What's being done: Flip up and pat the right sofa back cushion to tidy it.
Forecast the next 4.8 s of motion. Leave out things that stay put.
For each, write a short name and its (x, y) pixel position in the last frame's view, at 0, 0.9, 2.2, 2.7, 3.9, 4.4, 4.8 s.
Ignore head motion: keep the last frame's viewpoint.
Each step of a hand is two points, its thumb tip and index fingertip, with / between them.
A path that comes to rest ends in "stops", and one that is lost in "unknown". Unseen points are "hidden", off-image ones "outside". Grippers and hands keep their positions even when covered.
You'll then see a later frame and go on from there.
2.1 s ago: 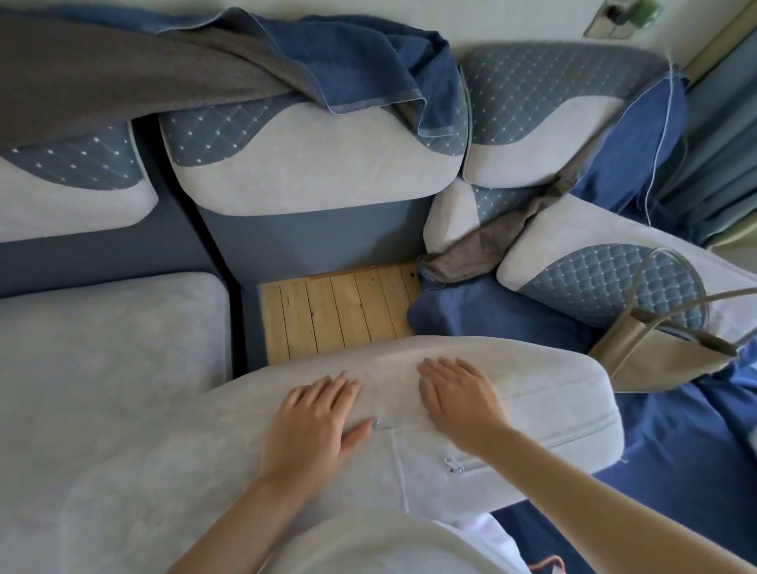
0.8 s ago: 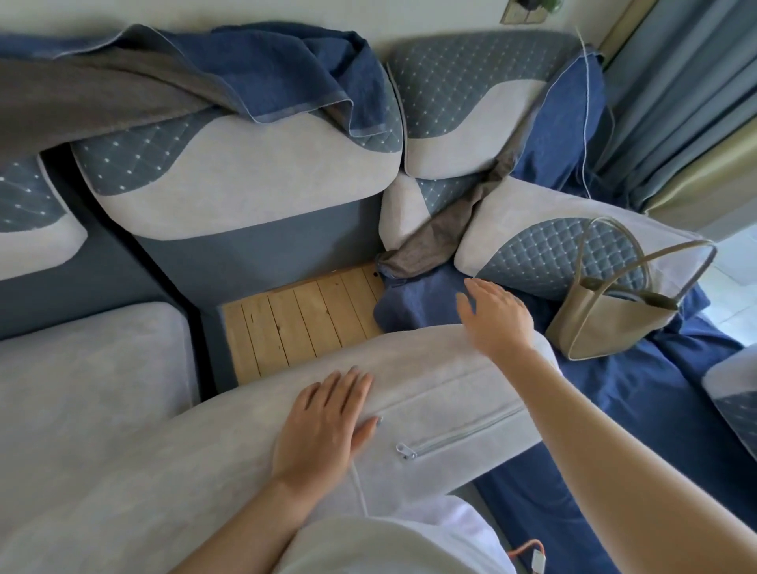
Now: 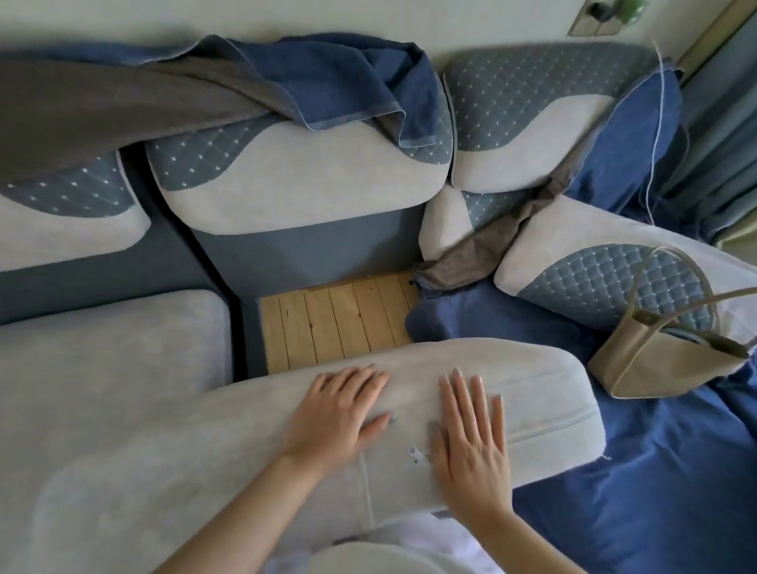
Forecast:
light grey seat cushion with ribbed underside: (337, 450) (313, 298) (307, 318) (304, 328) (289, 323) (270, 314) (283, 311)
left hand: (388, 412)/(380, 376) (260, 263)/(277, 219) (327, 411)/(326, 406) (315, 414)/(313, 408) (197, 312)/(171, 289) (196, 304)/(171, 284) (195, 304)/(171, 285)
right hand: (440, 420)/(449, 381) (352, 247)/(349, 208) (342, 406)/(341, 399) (344, 410)/(339, 403) (127, 287)/(77, 274) (131, 258)/(103, 228) (147, 262)/(130, 230)

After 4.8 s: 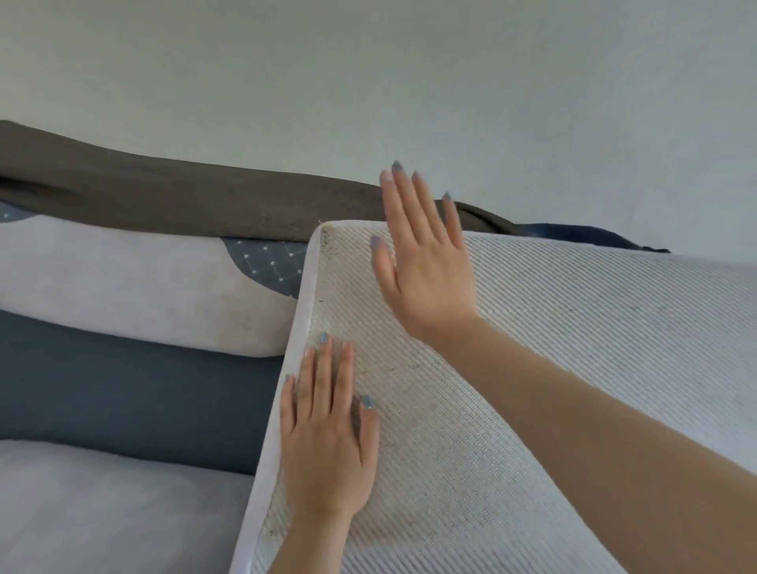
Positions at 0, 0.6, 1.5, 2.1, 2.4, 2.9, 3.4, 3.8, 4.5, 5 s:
light grey seat cushion with ribbed underside: (532, 479) (583, 483) (597, 457) (597, 462) (589, 470) (586, 464) (590, 459) (571, 457) (570, 462) (576, 467)
left hand: (360, 400)/(344, 350) (358, 403)/(340, 350) (451, 265)/(434, 228) (465, 274)/(452, 232) (462, 275)/(450, 232) (556, 266)/(539, 225) (557, 278)/(527, 242) (553, 279)/(525, 242) (551, 278)/(525, 243) (546, 283)/(524, 246)
right hand: (376, 248)/(393, 190) (448, 257)/(465, 204) (511, 312)/(508, 258) (573, 281)/(584, 232) (600, 266)/(613, 215) (697, 226)/(710, 174) (645, 285)/(656, 240) (748, 261)/outside (727, 288)/(753, 256) outside

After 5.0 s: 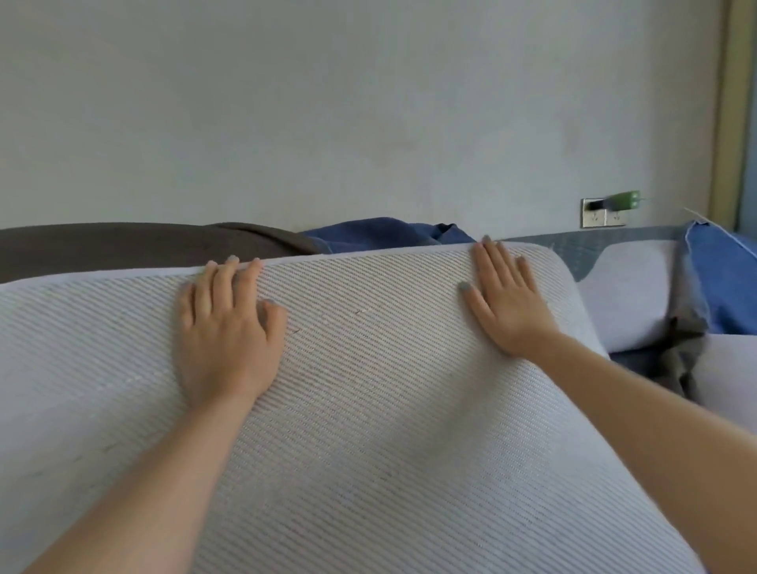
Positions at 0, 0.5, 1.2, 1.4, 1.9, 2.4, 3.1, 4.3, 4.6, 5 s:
light grey seat cushion with ribbed underside: (319, 485) (314, 485) (325, 477) (324, 479) (331, 486) (325, 495) (325, 502) (304, 545) (304, 542) (279, 536)
left hand: (259, 302)/(243, 265) (258, 301)/(243, 266) (256, 302)/(242, 265) (259, 301)/(243, 264) (259, 301)/(242, 264) (260, 302)/(243, 264) (259, 299)/(241, 260) (253, 307)/(246, 262) (143, 352)/(142, 298) (26, 460)/outside
right hand: (464, 280)/(478, 239) (488, 272)/(513, 239) (554, 273)/(586, 250) (544, 299)/(577, 276) (513, 338)/(544, 304) (467, 375)/(493, 325) (416, 368)/(444, 309) (289, 438)/(304, 366) (244, 414)/(263, 343) (163, 411)/(196, 333)

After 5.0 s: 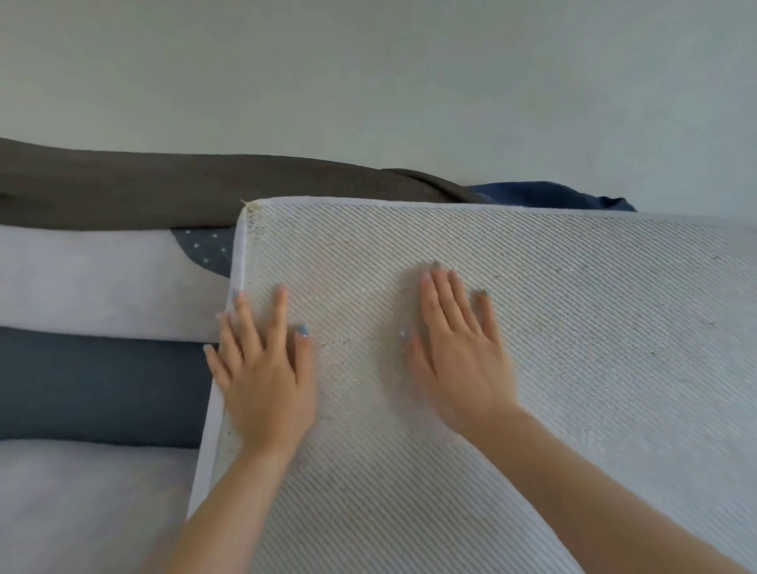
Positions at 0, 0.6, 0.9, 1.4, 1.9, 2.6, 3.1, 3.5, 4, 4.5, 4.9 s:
light grey seat cushion with ribbed underside: (497, 444) (469, 451) (458, 446) (423, 450) (423, 466) (457, 482) (475, 490) (508, 512) (541, 529) (541, 544) (526, 524)
left hand: (298, 336)/(276, 292) (274, 363)/(259, 317) (269, 377)/(239, 338) (259, 402)/(221, 363) (224, 442)/(203, 403) (223, 453)/(208, 415) (228, 450)/(211, 411) (261, 432)/(208, 407) (343, 442)/(224, 404) (360, 482)/(229, 404) (355, 478)/(229, 400)
right hand: (412, 323)/(434, 264) (329, 309)/(341, 243) (314, 329)/(324, 266) (253, 331)/(257, 272) (201, 360)/(202, 301) (301, 465)/(279, 409) (346, 459)/(333, 393) (371, 459)/(365, 390) (418, 457)/(416, 391) (444, 483)/(445, 412) (516, 445)/(540, 378)

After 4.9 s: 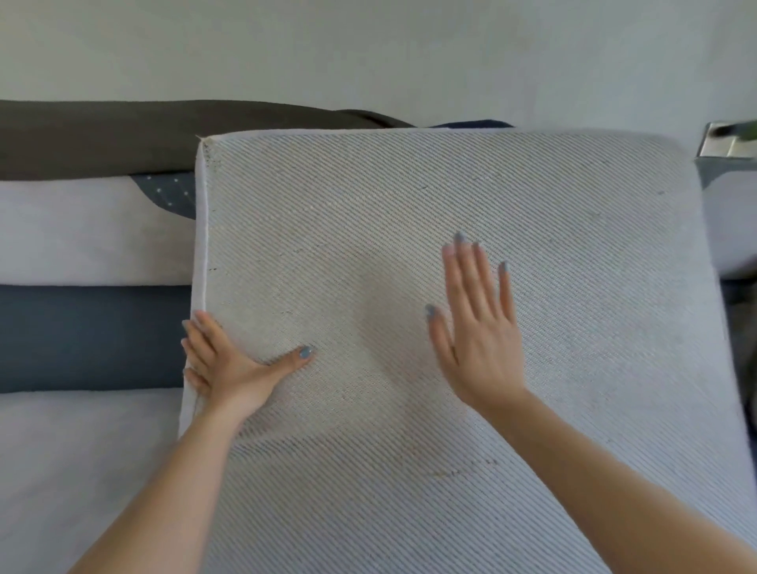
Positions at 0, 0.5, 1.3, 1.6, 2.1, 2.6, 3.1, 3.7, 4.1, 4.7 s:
light grey seat cushion with ribbed underside: (455, 379) (447, 382) (450, 382) (452, 382) (449, 381) (448, 380) (443, 379) (442, 380) stops
right hand: (438, 306)/(454, 252) (455, 337)/(461, 287) (509, 326)/(529, 279) (537, 316)/(564, 271) (564, 322)/(594, 280) (580, 322)/(617, 283) (608, 319)/(637, 282) (641, 313)/(683, 291) (654, 319)/(699, 301) (658, 356)/(700, 342)

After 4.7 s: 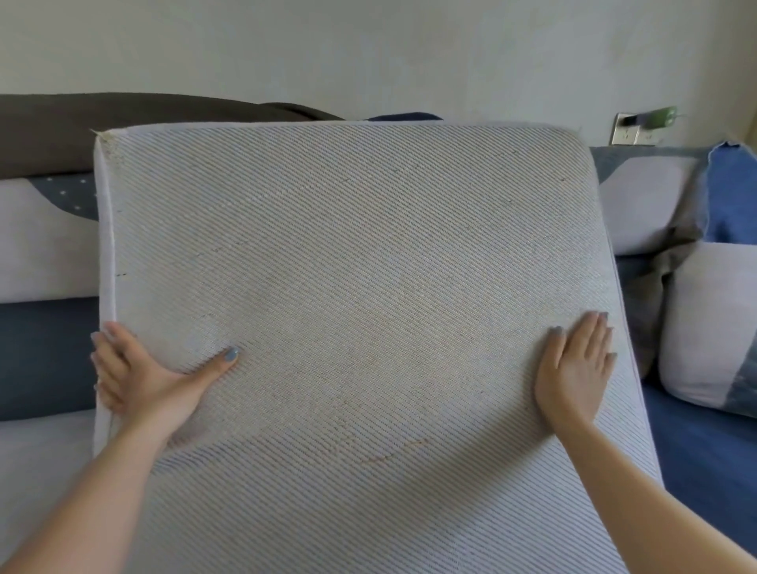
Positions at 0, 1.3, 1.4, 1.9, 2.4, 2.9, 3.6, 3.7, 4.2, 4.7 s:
light grey seat cushion with ribbed underside: (367, 369) (373, 369) (379, 366) (384, 363) (383, 372) (347, 363) (346, 361) (346, 362) (301, 392) (286, 397)
left hand: (239, 354)/(115, 318) (240, 352)/(115, 318) (236, 352)/(112, 319) (239, 352)/(112, 318) (238, 351)/(110, 319) (238, 350)/(104, 321) (214, 369)/(100, 327) (201, 405)/(98, 348) (165, 471)/(79, 413) (133, 476)/(94, 445)
right hand: (567, 327)/(602, 312) (452, 363)/(479, 321) (442, 362)/(467, 317) (396, 379)/(412, 328) (361, 380)/(370, 330) (313, 394)/(315, 340) (255, 400)/(249, 344) (248, 391)/(247, 333) (195, 402)/(195, 345) (165, 413)/(158, 357)

